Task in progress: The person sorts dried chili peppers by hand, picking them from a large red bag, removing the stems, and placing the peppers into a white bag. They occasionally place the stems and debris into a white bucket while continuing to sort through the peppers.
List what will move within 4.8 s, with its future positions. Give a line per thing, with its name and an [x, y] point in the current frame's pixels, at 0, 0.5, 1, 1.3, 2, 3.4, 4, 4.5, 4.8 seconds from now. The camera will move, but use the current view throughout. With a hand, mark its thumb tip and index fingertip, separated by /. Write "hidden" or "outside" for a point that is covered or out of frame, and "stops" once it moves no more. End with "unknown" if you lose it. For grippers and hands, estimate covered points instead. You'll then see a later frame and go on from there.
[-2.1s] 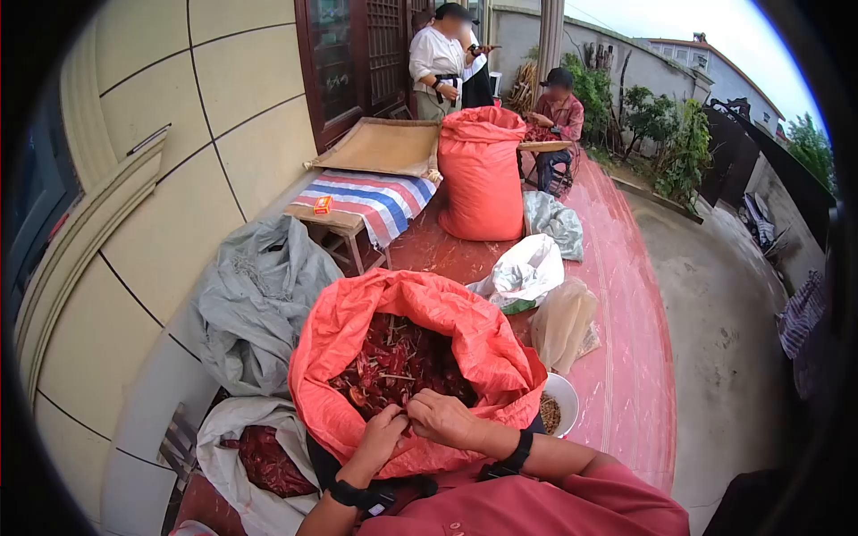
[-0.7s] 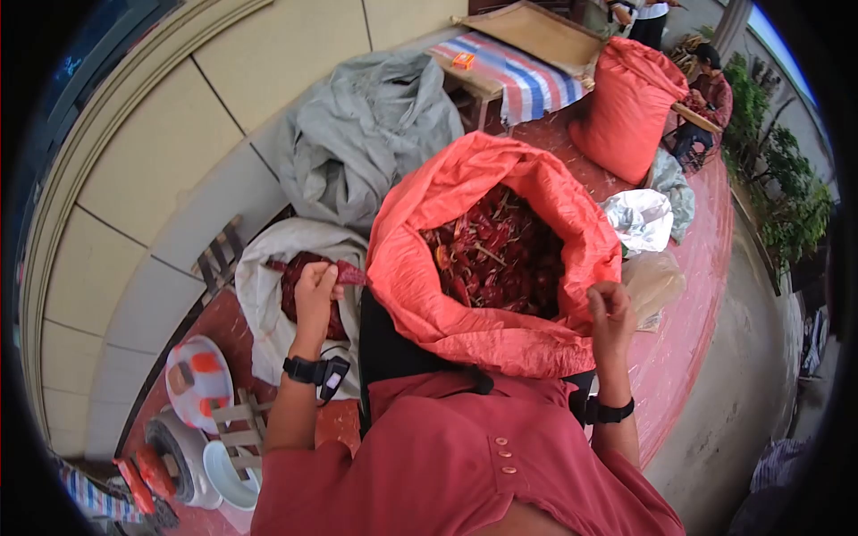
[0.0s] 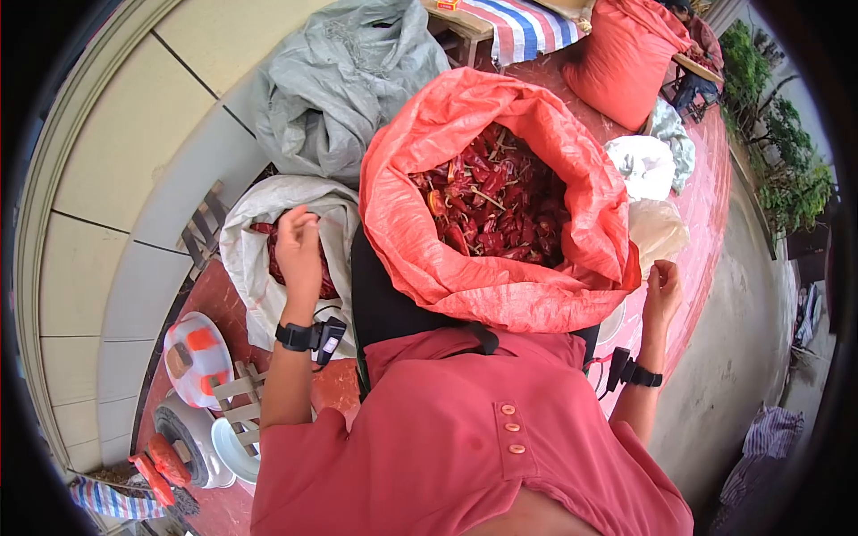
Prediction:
mottled red-orange chili pepper: hidden hidden [529, 210] [514, 235] [529, 243] [457, 236] hidden hidden hidden
yellow-orange chili pepper: [436, 204] [436, 204] [436, 204] [436, 204] [436, 204] [436, 204] [436, 204] [457, 210] [474, 215]
left hand: [313, 223]/[305, 209] [466, 197]/[466, 189] [511, 220]/[530, 198] [518, 246]/[524, 221] [537, 260]/[535, 253] [471, 246]/[466, 218] [353, 222]/[350, 194] [439, 200]/[431, 195] [474, 220]/[473, 198]
right hand: [655, 268]/[656, 264] [641, 293]/[642, 290] [602, 259]/[604, 242] [530, 236]/[532, 225] [544, 239]/[552, 245] [655, 273]/[655, 270] [663, 274]/[663, 266] [572, 273]/[568, 265] [533, 246]/[535, 229]

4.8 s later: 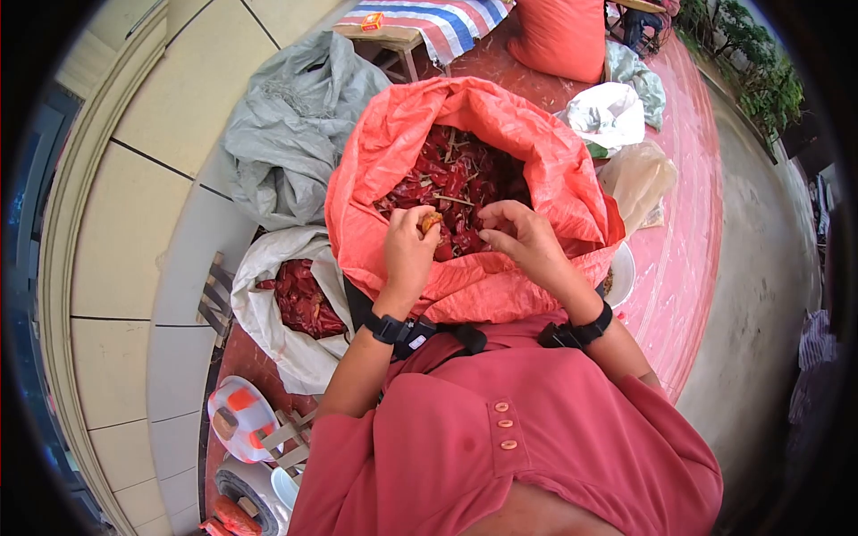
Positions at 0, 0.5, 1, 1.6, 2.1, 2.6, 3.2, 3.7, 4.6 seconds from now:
yellow-orange chili pepper: [430, 222] [453, 222] [462, 230] [464, 249] [408, 243] [303, 288] hidden hidden hidden
dried red chili pepper: hidden hidden hidden hidden [433, 246] [433, 246] [435, 242] [438, 239] [459, 232]
left hand: [433, 228]/[424, 208] [459, 229]/[455, 212] [469, 234]/[466, 239] [465, 256]/[456, 254] [411, 248]/[410, 247] [304, 288]/[290, 279] [440, 243]/[417, 235] [442, 248]/[438, 233] [464, 239]/[461, 236]
right hand: [488, 236]/[485, 219] [463, 223]/[463, 214] [470, 220]/[475, 224] [475, 224]/[478, 233] [502, 231]/[505, 224] [627, 238]/[627, 232] [643, 218]/[642, 210] [528, 234]/[525, 222] [472, 239]/[471, 236]

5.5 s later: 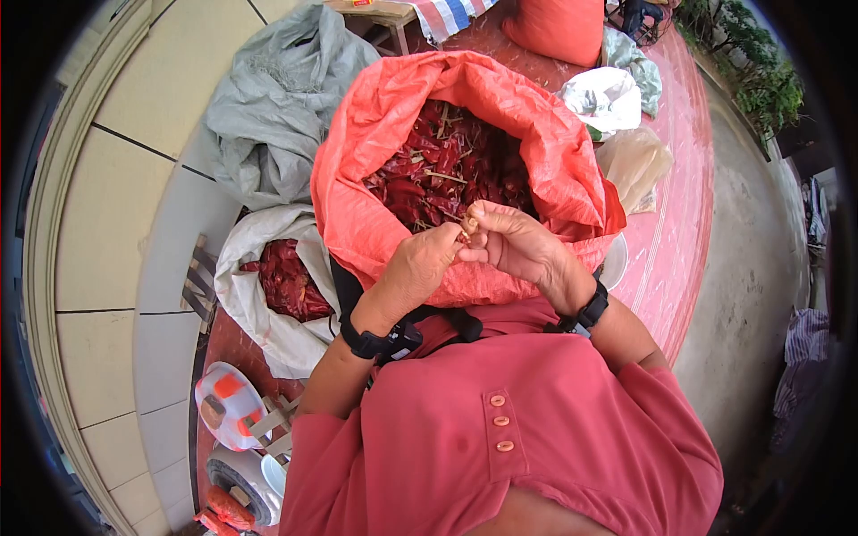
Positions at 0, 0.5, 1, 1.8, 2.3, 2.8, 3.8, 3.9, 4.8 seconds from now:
dried red chili pepper: [464, 233] [450, 224] [476, 216] [470, 225] [458, 224] [455, 219] hidden hidden hidden
thin dry twig: [448, 177] [448, 177] [448, 177] [448, 177] [448, 177] [448, 177] [448, 177] [454, 178] [455, 155]
left hand: [460, 245]/[455, 237] [456, 228]/[457, 205] [471, 222]/[476, 198] [461, 231]/[470, 210] [456, 229]/[461, 215] [459, 224]/[463, 207] [440, 175]/[448, 162] [443, 169]/[446, 163] [464, 159]/[471, 154]
right hand: [477, 211]/[475, 218] [604, 204]/[605, 198] [551, 225]/[552, 212] [490, 232]/[495, 226] [639, 228]/[640, 221] [600, 207]/[602, 201] [593, 220]/[591, 215] [589, 216]/[587, 214] [629, 203]/[629, 205]

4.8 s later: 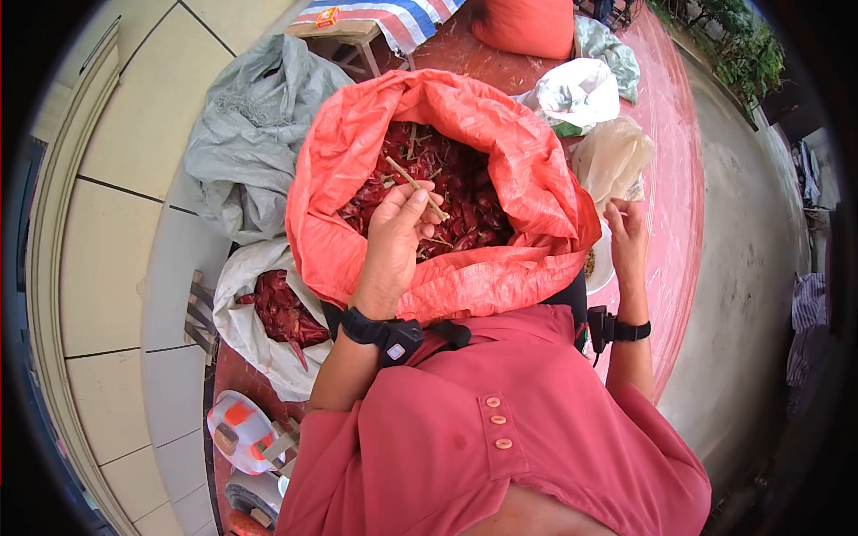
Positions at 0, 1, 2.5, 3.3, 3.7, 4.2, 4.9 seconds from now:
dried red chili pepper: hidden hidden [464, 242] [270, 318] hidden hidden hidden
left hand: [420, 193]/[428, 186] [428, 229]/[440, 218] [463, 253]/[453, 244] [275, 317]/[265, 304] [370, 243]/[374, 230] [373, 220]/[372, 215] [432, 261]/[418, 223]
right hand: [605, 208]/[605, 210] [618, 207]/[606, 194] [469, 223]/[467, 229] [618, 233]/[621, 224] [591, 206]/[590, 191] [529, 241]/[523, 231] [453, 231]/[449, 223]

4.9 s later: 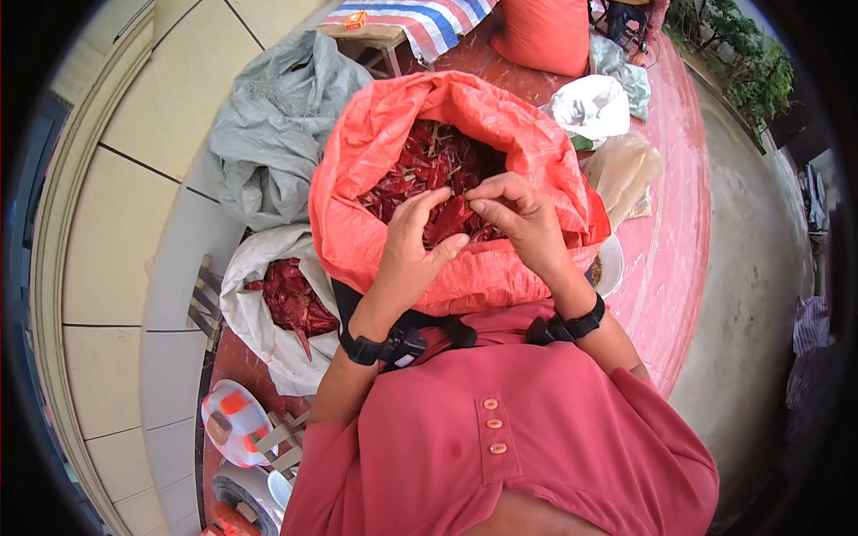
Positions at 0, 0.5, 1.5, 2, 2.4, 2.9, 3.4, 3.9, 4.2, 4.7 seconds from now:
long dried red chili pepper: [449, 218] [468, 216] [459, 252] [462, 221] [454, 208] [434, 231] hidden hidden hidden hidden
pale red chili pepper: hidden hidden hidden hidden hidden hidden hidden hidden [448, 205] [466, 230]
left hand: [456, 233]/[445, 196] [476, 219]/[470, 221] [468, 237]/[477, 227] [464, 227]/[463, 218] [455, 213]/[456, 209] [434, 230]/[439, 220] [278, 283]/[267, 271] [452, 235]/[449, 222] [442, 211]/[439, 214] [456, 212]/[457, 203]
right hand: [478, 205]/[474, 198] [476, 206]/[480, 205] [484, 215]/[480, 216] [475, 218]/[475, 218] [464, 205]/[467, 200] [522, 189]/[517, 191] [616, 240]/[616, 234] [618, 222]/[613, 214] [596, 216]/[594, 207] [480, 232]/[478, 206]

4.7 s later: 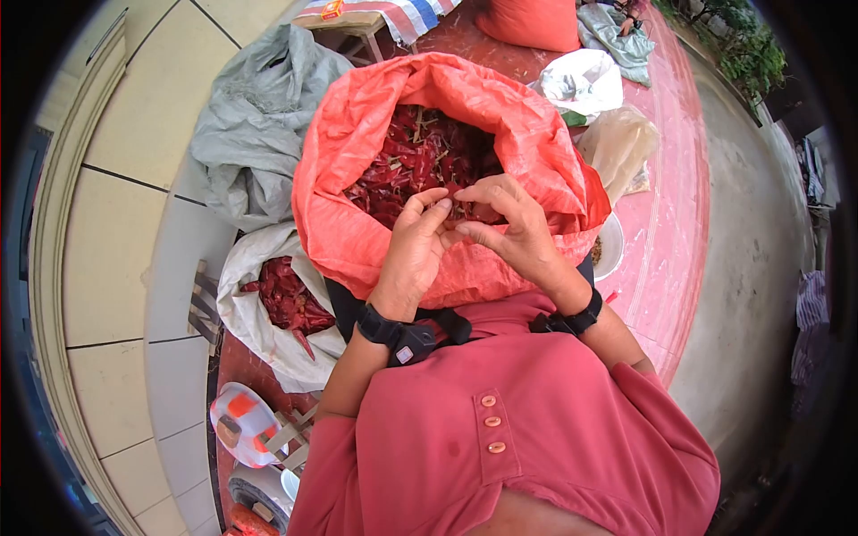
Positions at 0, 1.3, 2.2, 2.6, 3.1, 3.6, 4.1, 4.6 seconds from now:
pale red chili pepper: [453, 221] [459, 221] [477, 209] [474, 225] [288, 283] hidden hidden hidden
left hand: [441, 202]/[443, 192] [475, 231]/[476, 219] [481, 224]/[467, 222] [477, 243]/[471, 239] [300, 282]/[290, 267] [367, 228]/[372, 207] [405, 213]/[399, 211] [431, 207]/[419, 202]
right hand: [468, 223]/[463, 196] [478, 220]/[475, 215] [491, 189]/[484, 198] [489, 205]/[483, 215] [619, 198]/[620, 193] [616, 210]/[618, 199] [611, 208]/[607, 198] [441, 216]/[444, 200]

